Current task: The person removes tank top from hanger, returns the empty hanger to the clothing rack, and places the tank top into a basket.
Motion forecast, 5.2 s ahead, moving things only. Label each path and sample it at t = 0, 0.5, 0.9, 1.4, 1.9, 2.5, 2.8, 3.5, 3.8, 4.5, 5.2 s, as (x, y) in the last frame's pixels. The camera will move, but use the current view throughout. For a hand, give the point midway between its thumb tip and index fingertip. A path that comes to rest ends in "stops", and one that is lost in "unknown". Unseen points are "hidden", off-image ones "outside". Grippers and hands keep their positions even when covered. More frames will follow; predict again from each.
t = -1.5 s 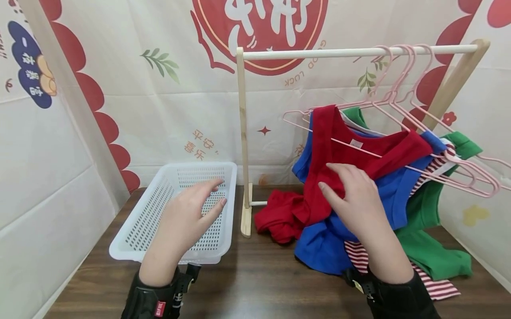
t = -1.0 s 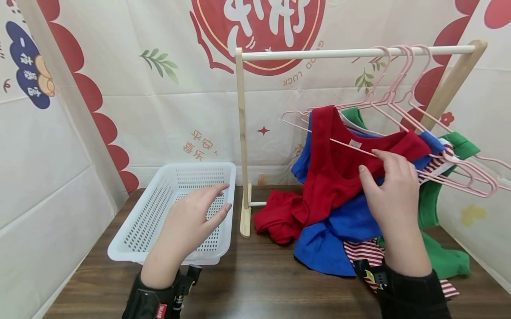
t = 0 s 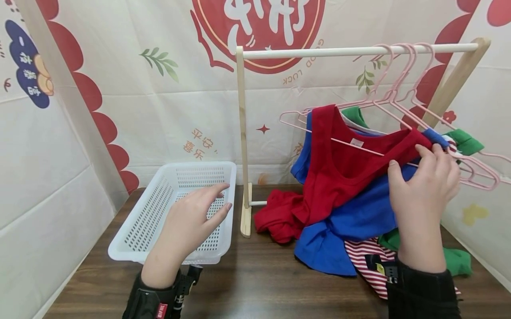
red tank top: (329, 180) (327, 178) (327, 178) (323, 177) (316, 175) (312, 176) (312, 174) (321, 173) (320, 176) (298, 194) (291, 212)
pink clothes hanger: (380, 121) (374, 120) (374, 120) (365, 120) (345, 121) (340, 122) (340, 117) (370, 112) (370, 120) (318, 147) (291, 170)
right hand: (418, 153) (420, 149) (425, 151) (417, 151) (395, 155) (381, 163) (383, 161) (415, 161) (418, 163) (388, 174) (369, 184)

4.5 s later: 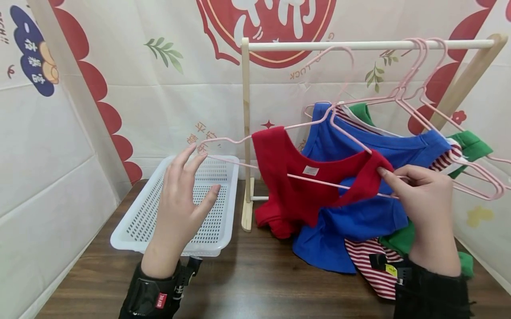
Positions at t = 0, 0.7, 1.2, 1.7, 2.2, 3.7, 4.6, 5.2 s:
red tank top: (302, 191) (294, 209) (284, 212) (285, 212) (284, 217) (289, 208) (289, 202) (288, 199)
pink clothes hanger: (323, 144) (296, 166) (277, 177) (280, 177) (286, 181) (323, 182) (340, 173) (344, 170)
left hand: (219, 169) (231, 184) (232, 189) (237, 188) (244, 190) (247, 196) (236, 191) (227, 184)
right hand: (394, 173) (375, 183) (358, 184) (357, 182) (348, 183) (353, 172) (373, 164) (376, 163)

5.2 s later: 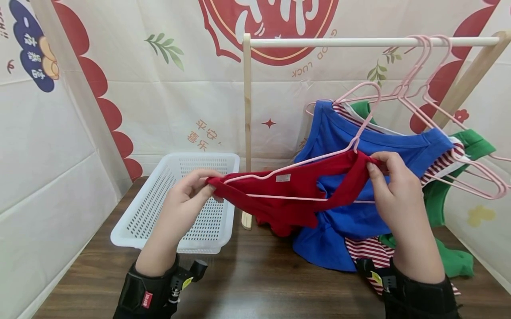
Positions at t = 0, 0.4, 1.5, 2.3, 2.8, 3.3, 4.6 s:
red tank top: (289, 197) (288, 196) (302, 206) (302, 215) (301, 216) (300, 217) (301, 221)
pink clothes hanger: (345, 168) (347, 165) (345, 162) (325, 174) (301, 164) (275, 152) (245, 141)
left hand: (228, 182) (224, 179) (237, 174) (239, 189) (209, 176) (183, 169) (154, 163)
right hand: (378, 161) (378, 160) (375, 160) (353, 166) (350, 169) (354, 168) (359, 172)

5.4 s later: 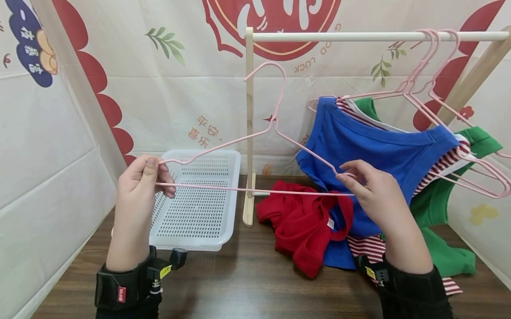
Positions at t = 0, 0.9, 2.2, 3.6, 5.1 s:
pink clothes hanger: (267, 152) (274, 150) (332, 131) (337, 118) (298, 108)
left hand: (172, 164) (167, 167) (199, 165) (239, 180) (254, 192)
right hand: (347, 172) (360, 172) (410, 172) (417, 152) (370, 132)

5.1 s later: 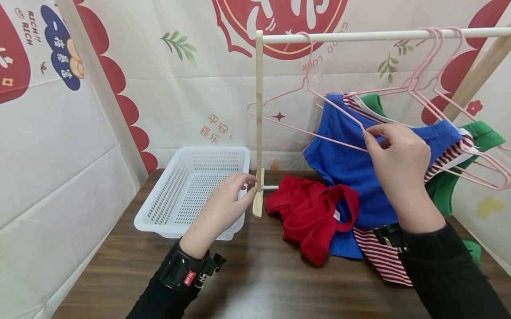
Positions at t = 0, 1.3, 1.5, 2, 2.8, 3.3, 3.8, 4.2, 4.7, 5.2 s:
red tank top: (310, 215) (310, 215) (314, 216) (314, 217) (315, 215) (305, 210) (301, 195) (301, 181) (303, 168) (289, 190)
left hand: (265, 186) (303, 201) (309, 206) (319, 216) (314, 214) (302, 201) (301, 169) (303, 153) (301, 137) (297, 153)
right hand: (375, 128) (341, 163) (331, 180) (337, 203) (349, 208) (352, 200) (357, 194) (356, 193) (353, 193) (346, 192)

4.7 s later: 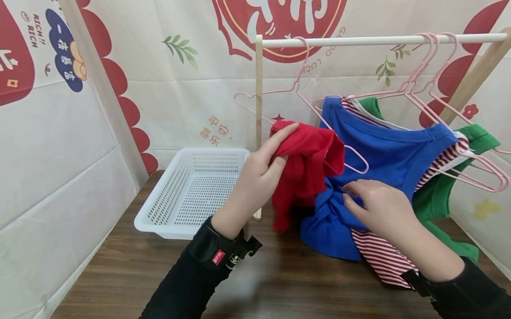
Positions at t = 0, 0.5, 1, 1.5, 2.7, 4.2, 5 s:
red tank top: (302, 168) (288, 191) (287, 210) (286, 210) (289, 211) (239, 172) (217, 186)
left hand: (299, 138) (296, 155) (299, 188) (300, 211) (295, 213) (239, 172) (216, 184)
right hand: (351, 194) (344, 194) (332, 195) (327, 200) (325, 207) (329, 192) (326, 196)

